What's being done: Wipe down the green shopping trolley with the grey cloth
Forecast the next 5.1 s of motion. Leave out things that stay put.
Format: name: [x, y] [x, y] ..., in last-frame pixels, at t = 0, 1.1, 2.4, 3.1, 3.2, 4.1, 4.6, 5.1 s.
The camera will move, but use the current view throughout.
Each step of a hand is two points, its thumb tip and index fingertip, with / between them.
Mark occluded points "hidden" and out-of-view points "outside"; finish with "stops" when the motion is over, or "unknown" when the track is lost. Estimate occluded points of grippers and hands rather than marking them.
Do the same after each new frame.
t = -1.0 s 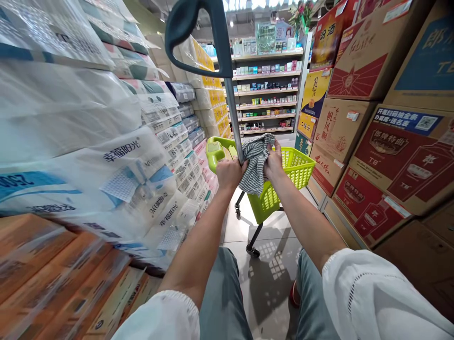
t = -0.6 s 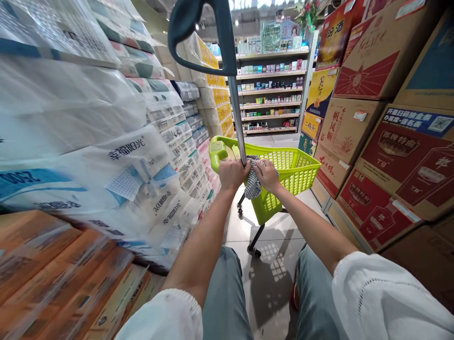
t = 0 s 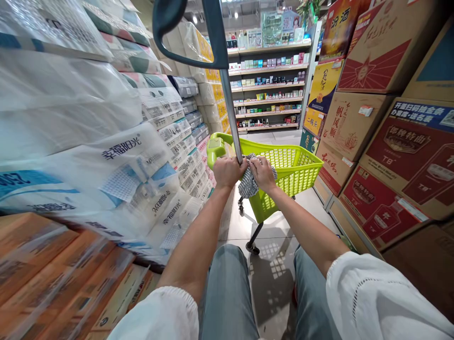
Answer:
grey striped cloth: [253, 178] [260, 166] [272, 172] [263, 172] [258, 171] [259, 168] [263, 180] [274, 178]
left hand: [246, 159]/[237, 163] [250, 167]/[248, 171] [252, 165]/[249, 172] [252, 165]/[250, 170] [252, 165]/[250, 170] [248, 167]/[246, 172] [251, 169]/[249, 173] [254, 168]/[252, 172]
right hand: [250, 164]/[248, 161] [261, 169]/[259, 158] [272, 171]/[271, 167] [264, 171]/[262, 167] [258, 170]/[256, 166] [256, 179]/[257, 171] [254, 171]/[253, 167] [264, 170]/[264, 167]

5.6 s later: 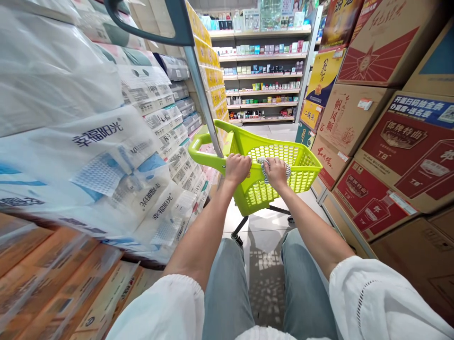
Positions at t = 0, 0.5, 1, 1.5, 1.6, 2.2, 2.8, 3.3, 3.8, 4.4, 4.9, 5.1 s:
green shopping trolley: [260, 171] [259, 169] [258, 167] [258, 167] [257, 168] [253, 168] [250, 167] [249, 163] [252, 163] [252, 164] [250, 160] [248, 160]
grey striped cloth: [273, 171] [270, 170] [271, 173] [276, 173] [273, 173] [270, 173] [277, 172] [270, 170] [272, 166] [272, 169] [286, 170] [280, 171]
left hand: [250, 160]/[248, 165] [245, 159]/[242, 165] [264, 164]/[261, 168] [263, 166]/[262, 170] [262, 165]/[260, 169] [259, 166]/[257, 169] [255, 164]/[254, 168] [265, 164]/[264, 168] [267, 165]/[266, 168] [267, 166]/[267, 168] [263, 162]/[261, 167] [271, 166]/[270, 170]
right hand: [264, 163]/[264, 160] [267, 166]/[268, 162] [265, 166]/[265, 163] [265, 165]/[265, 162] [268, 167]/[268, 164] [263, 168]/[264, 164] [275, 177]/[274, 159] [270, 168]/[267, 160] [272, 168]/[270, 161] [271, 169]/[268, 162] [287, 170]/[285, 163] [279, 170]/[279, 162]

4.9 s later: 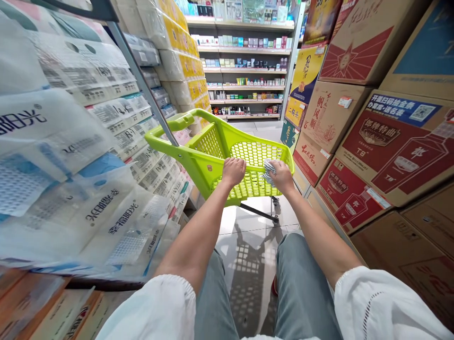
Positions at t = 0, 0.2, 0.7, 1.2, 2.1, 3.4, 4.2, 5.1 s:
grey striped cloth: [270, 171] [264, 172] [272, 177] [269, 176] [275, 178] [270, 184] [261, 188] [264, 183]
left hand: [246, 162]/[244, 168] [255, 167]/[254, 170] [256, 168]/[254, 173] [256, 169]/[254, 173] [256, 169]/[256, 173] [257, 180]/[256, 185] [257, 184]/[256, 190] [256, 183]/[253, 189]
right hand: [272, 171]/[269, 163] [263, 171]/[263, 163] [273, 180]/[271, 171] [270, 180]/[267, 171] [276, 181]/[273, 172] [270, 183]/[265, 173] [262, 190]/[259, 181] [264, 184]/[263, 177]

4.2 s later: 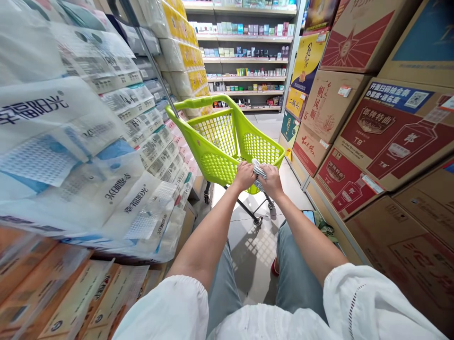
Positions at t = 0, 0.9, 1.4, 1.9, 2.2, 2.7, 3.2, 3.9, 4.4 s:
green shopping trolley: [228, 149] [230, 148] [230, 149] [233, 148] [237, 145] [242, 143] stops
grey striped cloth: [260, 174] [263, 169] [265, 172] [254, 175] [246, 171] [257, 168] [263, 167] [249, 169] [253, 182]
left hand: [256, 171]/[255, 176] [255, 169]/[253, 175] [255, 169]/[253, 176] [244, 169]/[242, 175] [242, 175]/[242, 177] [243, 170]/[243, 174] [244, 169]/[242, 174] [240, 168]/[239, 173] [238, 165]/[238, 171]
right hand: [261, 175]/[258, 167] [263, 170]/[262, 164] [266, 168]/[263, 164] [255, 173]/[253, 166] [245, 176]/[244, 167] [257, 172]/[255, 166] [264, 172]/[262, 165] [249, 177]/[247, 165] [245, 185]/[243, 184]

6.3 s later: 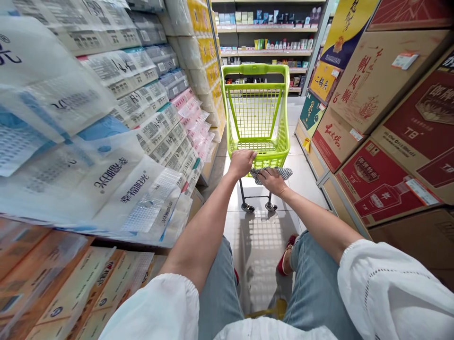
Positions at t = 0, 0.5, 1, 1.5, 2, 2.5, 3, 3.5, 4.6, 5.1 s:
grey striped cloth: [272, 175] [271, 168] [269, 158] [269, 176] [276, 166] [272, 158] [269, 164] [280, 152] [271, 153] [268, 146]
right hand: [261, 177]/[259, 177] [260, 171]/[257, 170] [261, 162]/[256, 157] [260, 179]/[256, 179] [264, 170]/[259, 168] [263, 161]/[258, 157] [266, 168]/[262, 162] [276, 149]/[275, 141] [268, 150]/[266, 143] [265, 156]/[266, 139]

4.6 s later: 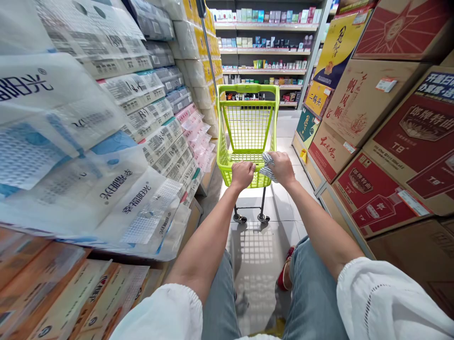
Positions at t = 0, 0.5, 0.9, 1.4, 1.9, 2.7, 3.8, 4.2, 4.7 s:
green shopping trolley: [248, 138] [248, 137] [250, 137] [251, 138] [257, 138] [260, 141] [256, 139] stops
grey striped cloth: [270, 165] [267, 159] [257, 169] [261, 170] [268, 166] [255, 190] [252, 186] [265, 158] [267, 157]
left hand: [255, 165]/[253, 172] [253, 165]/[252, 171] [252, 167]/[251, 171] [252, 165]/[251, 171] [246, 164]/[243, 171] [250, 166]/[245, 176] [248, 165]/[241, 173] [253, 165]/[251, 172] [254, 166]/[250, 175]
right hand: [267, 162]/[265, 155] [264, 168]/[265, 153] [259, 173]/[254, 164] [260, 174]/[256, 166] [269, 167]/[265, 157] [255, 193]/[250, 192] [255, 191]/[249, 188] [263, 167]/[262, 152] [267, 159]/[261, 153]

